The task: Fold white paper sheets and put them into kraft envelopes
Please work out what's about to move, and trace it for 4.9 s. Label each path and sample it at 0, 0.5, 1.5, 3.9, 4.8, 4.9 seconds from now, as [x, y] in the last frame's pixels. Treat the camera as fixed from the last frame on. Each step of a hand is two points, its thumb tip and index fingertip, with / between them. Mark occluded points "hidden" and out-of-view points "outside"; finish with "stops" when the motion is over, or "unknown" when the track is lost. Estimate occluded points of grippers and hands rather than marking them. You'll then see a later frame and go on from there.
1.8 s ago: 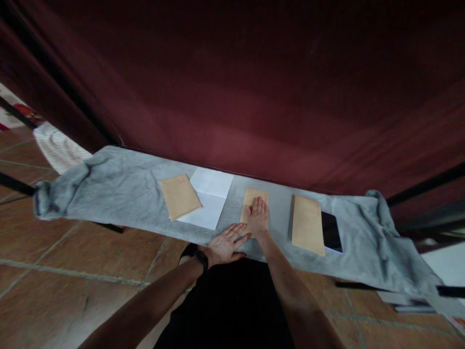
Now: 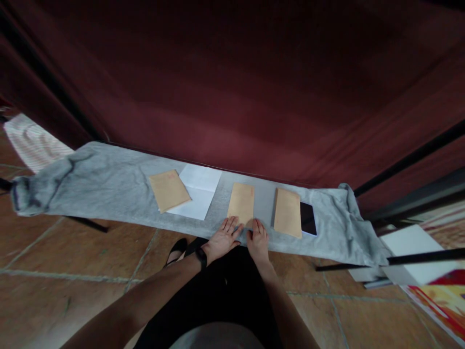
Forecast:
kraft envelope: [241, 204] [242, 202] [238, 204] [291, 213] stops
right hand: [251, 232]/[252, 222] [254, 221]/[251, 219] [242, 233]/[241, 221] [286, 229]/[282, 234] [280, 230]/[275, 235] [280, 230]/[275, 235]

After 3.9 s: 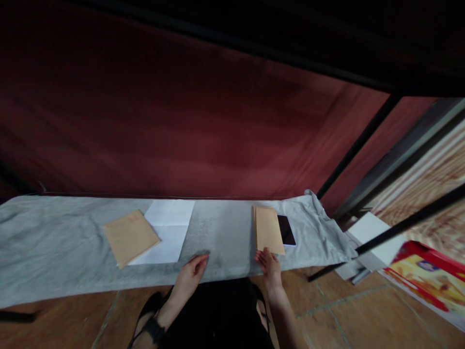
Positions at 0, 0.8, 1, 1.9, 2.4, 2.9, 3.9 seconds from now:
white paper sheet: [164, 229] [164, 229] [164, 230] [198, 237] [217, 239] stops
left hand: [205, 262]/[210, 260] [178, 259]/[177, 250] [172, 259]/[176, 252] [211, 264]/[217, 255] [192, 253]/[188, 247] unknown
right hand: [266, 248]/[264, 255] [261, 250]/[259, 257] [261, 252]/[258, 258] [235, 254]/[232, 257] [233, 257]/[232, 253] [234, 254]/[234, 247] [224, 254]/[224, 242]

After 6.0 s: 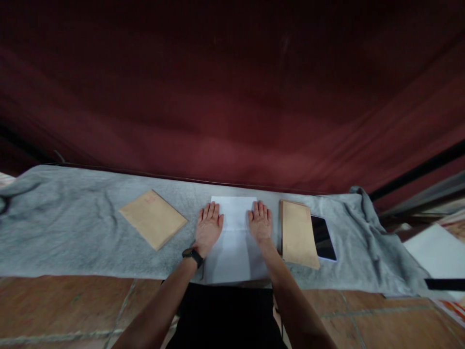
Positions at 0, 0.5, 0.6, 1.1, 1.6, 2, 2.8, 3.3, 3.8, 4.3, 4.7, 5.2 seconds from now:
white paper sheet: [234, 234] [234, 234] [234, 234] [233, 237] [231, 223] stops
left hand: [221, 218]/[218, 206] [212, 282]/[223, 260] [201, 279]/[221, 260] [202, 265]/[207, 267] [204, 222]/[205, 223] [201, 225]/[202, 218] [223, 228]/[218, 214] [231, 233]/[221, 215] [226, 231]/[222, 216] [230, 232]/[222, 216] [228, 232]/[222, 216] [219, 228]/[211, 214]
right hand: [251, 213]/[256, 204] [254, 255]/[257, 238] [254, 258]/[257, 241] [271, 269]/[266, 251] [256, 232]/[254, 233] [254, 232]/[254, 226] [233, 230]/[235, 217] [243, 229]/[249, 217] [229, 227]/[228, 215] [237, 230]/[240, 216] [244, 234]/[248, 220] [251, 238]/[253, 224]

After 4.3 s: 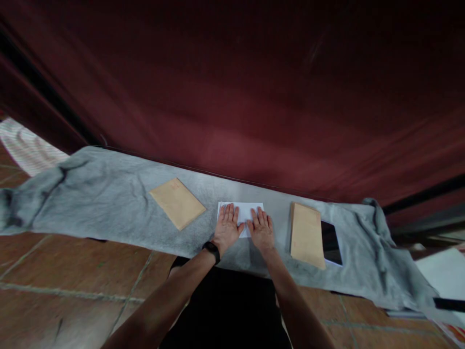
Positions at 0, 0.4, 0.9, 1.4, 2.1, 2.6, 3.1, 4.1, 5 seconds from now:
white paper sheet: [241, 219] [242, 219] [242, 220] [243, 217] [240, 218] [240, 219] [241, 223] [248, 233] [248, 234]
left hand: [243, 224]/[237, 209] [242, 223]/[237, 208] [234, 218]/[228, 205] [233, 219]/[228, 206] [230, 214]/[227, 202] [229, 209]/[229, 202] [231, 208]/[224, 210] [244, 249]/[245, 233] [245, 247]/[248, 238]
right hand: [250, 223]/[253, 211] [256, 228]/[260, 215] [262, 231]/[265, 219] [235, 228]/[236, 217] [248, 227]/[251, 215] [247, 228]/[251, 216] [250, 238]/[246, 223] [258, 240]/[254, 239] [260, 242]/[252, 240]

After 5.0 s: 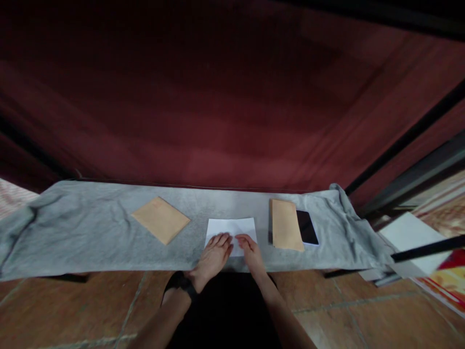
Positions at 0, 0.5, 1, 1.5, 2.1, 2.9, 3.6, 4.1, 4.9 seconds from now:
left hand: [229, 248]/[233, 239] [230, 239]/[231, 227] [234, 239]/[228, 224] [229, 260]/[235, 247] [239, 271]/[244, 253] [225, 274]/[225, 253] [221, 272]/[224, 253] [222, 269]/[223, 250] [216, 263]/[220, 257]
right hand: [241, 239]/[234, 239] [239, 232]/[241, 220] [246, 234]/[251, 223] [247, 234]/[251, 222] [246, 250]/[244, 236] [254, 243]/[256, 237] [255, 243]/[255, 240] [252, 237]/[249, 238] [244, 259]/[238, 254]

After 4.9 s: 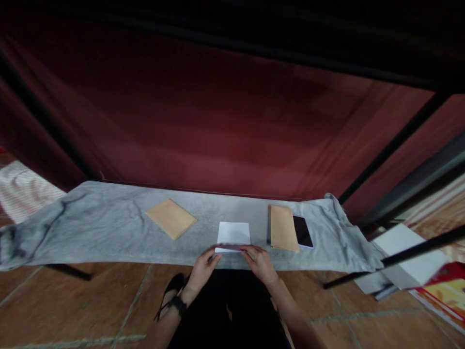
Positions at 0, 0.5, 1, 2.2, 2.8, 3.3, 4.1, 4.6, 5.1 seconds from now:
left hand: [220, 255]/[224, 252] [223, 232]/[223, 232] [221, 231]/[220, 229] [222, 231]/[226, 226] [223, 227]/[225, 223] [220, 226]/[223, 227] [231, 237]/[228, 226] stops
right hand: [245, 253]/[239, 249] [248, 233]/[248, 226] [248, 234]/[249, 226] [234, 240]/[234, 228] [233, 240]/[234, 228] [233, 240]/[234, 228] [237, 238]/[237, 227] [251, 238]/[252, 231] [250, 243]/[250, 242]

